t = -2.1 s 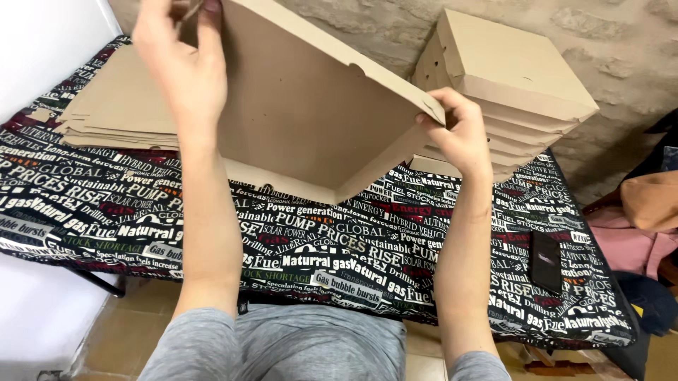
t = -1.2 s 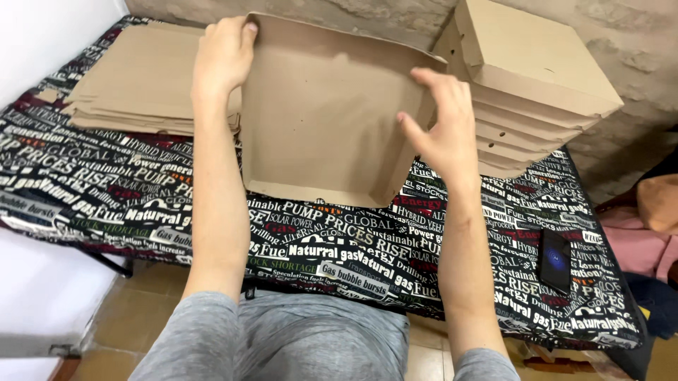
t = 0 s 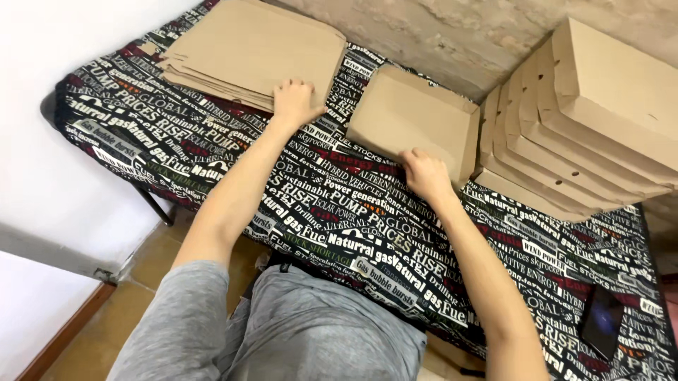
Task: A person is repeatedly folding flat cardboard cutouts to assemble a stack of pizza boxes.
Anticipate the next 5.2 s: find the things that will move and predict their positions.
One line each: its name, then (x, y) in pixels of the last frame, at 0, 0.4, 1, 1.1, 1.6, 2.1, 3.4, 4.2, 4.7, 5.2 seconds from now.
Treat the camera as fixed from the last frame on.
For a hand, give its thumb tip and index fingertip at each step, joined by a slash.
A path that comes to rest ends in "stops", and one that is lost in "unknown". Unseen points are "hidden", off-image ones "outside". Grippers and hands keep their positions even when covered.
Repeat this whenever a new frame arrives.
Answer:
cardboard pizza box base: (415, 125) (427, 105) (427, 105) (427, 105) (427, 105) (427, 105) hidden hidden hidden hidden
cardboard pizza box lid: (257, 51) (257, 51) (256, 44) (255, 45) (259, 44) (269, 23) (423, 89) (422, 97) (415, 101) (408, 106)
left hand: (323, 106)/(312, 91) (325, 101)/(313, 90) (319, 106)/(309, 92) (317, 103)/(312, 93) (315, 95)/(318, 94) (303, 51)/(310, 49) unknown
right hand: (406, 166)/(401, 160) (423, 149)/(424, 133) (410, 153)/(408, 145) (410, 154)/(407, 147) (411, 155)/(407, 147) (411, 153)/(409, 144) (461, 124)/(464, 102) (497, 113)/(507, 90) (540, 114)/(546, 112) (521, 117)/(515, 117)

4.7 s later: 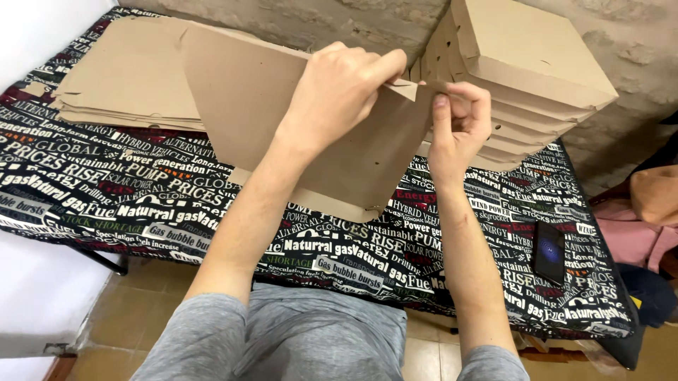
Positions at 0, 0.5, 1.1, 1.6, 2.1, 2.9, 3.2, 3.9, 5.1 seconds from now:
cardboard pizza box lid: (297, 119) (290, 126) (288, 128) (300, 101) (341, 104) (313, 112) (302, 105) (300, 113) (319, 93)
left hand: (360, 77)/(381, 77) (370, 87)/(382, 84) (387, 98)/(382, 94) (329, 22)/(331, 14) outside (398, 50)/(406, 66) (389, 49)/(401, 60) (375, 73)/(378, 77) (200, 3)/outside
right hand: (442, 94)/(446, 91) (424, 101)/(419, 103) (418, 108)/(413, 98) (407, 135)/(404, 125) (467, 84)/(486, 81) (433, 90)/(465, 68) (412, 88)/(424, 77) (422, 98)/(409, 71) (448, 86)/(450, 77)

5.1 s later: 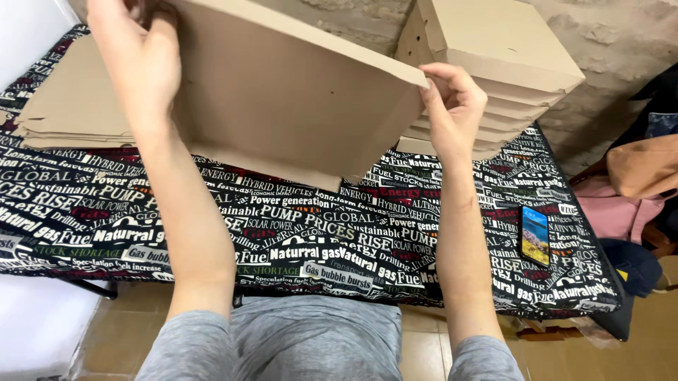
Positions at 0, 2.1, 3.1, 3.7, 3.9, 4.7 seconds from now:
cardboard pizza box lid: (291, 95) (308, 78) (303, 98) (310, 94) (308, 99) (292, 87)
left hand: (159, 13)/outside (229, 7)/(209, 23) (250, 99)/(280, 81) (254, 82)/(289, 64) (254, 91)/(288, 75) (226, 85)/(262, 61)
right hand: (420, 79)/(421, 70) (317, 154)/(307, 139) (355, 170)/(350, 166) (389, 138)/(386, 124) (387, 139)/(383, 127) (383, 143)/(379, 117)

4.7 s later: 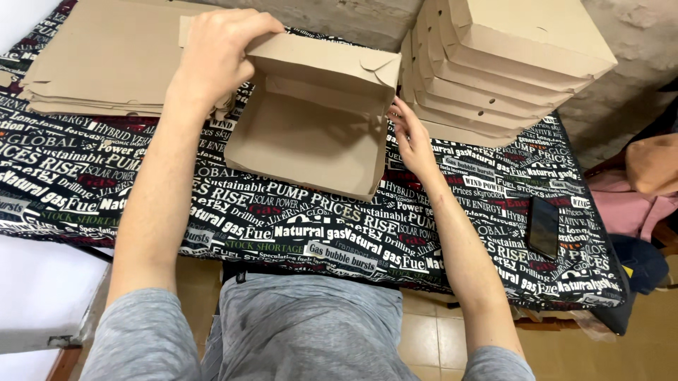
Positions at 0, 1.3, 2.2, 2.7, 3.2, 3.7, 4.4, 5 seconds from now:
cardboard pizza box base: (309, 138) (338, 179) (309, 173) (310, 165) hidden hidden hidden hidden
cardboard pizza box lid: (307, 61) (321, 115) (316, 119) (312, 107) (286, 33) (509, 11) (348, 8) (339, 75)
left hand: (238, 57)/(277, 32) (314, 179)/(314, 131) (249, 102)/(246, 96) (258, 108)/(251, 96) (237, 91)/(229, 61) outside (291, 41)/(308, 33) (317, 133)/(317, 110)
right hand: (398, 126)/(395, 98) (385, 160)/(391, 125) (376, 166)/(389, 123) (374, 168)/(389, 120) (367, 165)/(369, 138) (363, 171)/(361, 152) (364, 172)/(361, 155) (393, 167)/(391, 150)

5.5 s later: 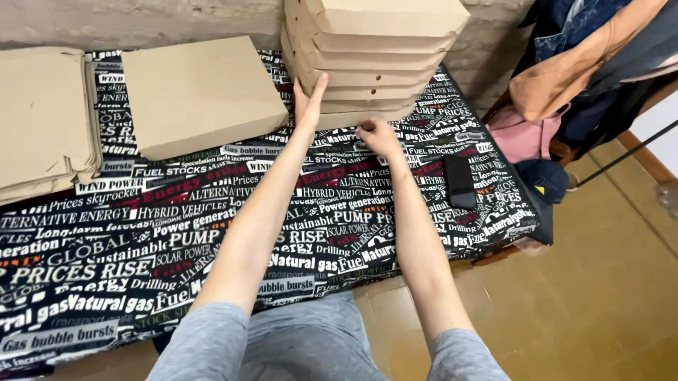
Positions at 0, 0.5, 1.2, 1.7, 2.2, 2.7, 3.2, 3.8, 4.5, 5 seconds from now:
cardboard pizza box lid: (203, 95) (203, 95) (198, 88) (283, 71) (269, 65) stops
flat cardboard cutout: (40, 116) (40, 116) (40, 116) (40, 116) (40, 116) (40, 116) (40, 116) outside outside outside
stack of assembled pizza boxes: (369, 55) (409, 55) (373, 35) stops
left hand: (327, 69)/(296, 75) (382, 83)/(344, 73) (189, 126)/(165, 104) (266, 105)/(257, 88) (145, 118)/(135, 90) (121, 135)/(84, 122) (109, 136)/(79, 118) (68, 155)/(72, 131) (70, 145)/(63, 133) outside/(11, 96)
right hand: (351, 130)/(355, 123) (342, 149)/(347, 136) (329, 148)/(333, 132) (318, 151)/(318, 130) (313, 155)/(310, 132) (313, 153)/(312, 132) (313, 149)/(308, 129) stops

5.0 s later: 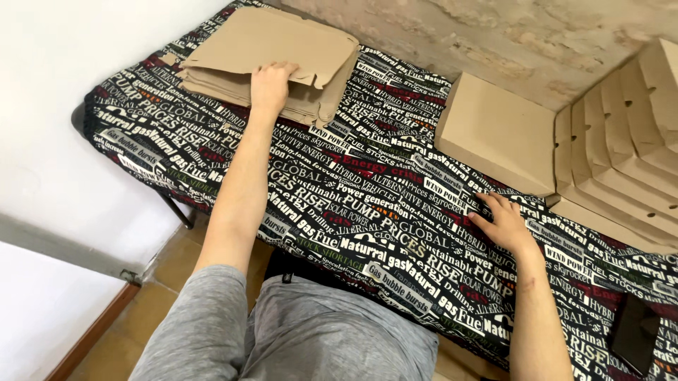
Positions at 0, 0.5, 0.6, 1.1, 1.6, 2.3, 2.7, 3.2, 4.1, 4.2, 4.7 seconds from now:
flat cardboard cutout: (270, 48) (270, 41) (269, 44) (270, 41) (349, 43) (370, 132) (366, 139) (367, 138) (411, 99) (415, 101) (416, 128)
left hand: (279, 75)/(298, 66) (277, 57)/(288, 41) (279, 64)/(291, 48) (281, 57)/(292, 45) (360, 3)/outside (446, 116)/(493, 105) (479, 137)/(501, 110) (495, 149)/(498, 131) outside outside (396, 66)/(434, 27)
right hand: (471, 213)/(476, 193) (465, 212)/(473, 193) (466, 212)/(473, 194) (468, 212)/(476, 194) (489, 150)/(522, 107) (521, 144)/(528, 113) (526, 147)/(521, 111) (522, 163)/(523, 103) (541, 169)/(540, 143) (570, 155)/(574, 131) (555, 131)/(590, 137)

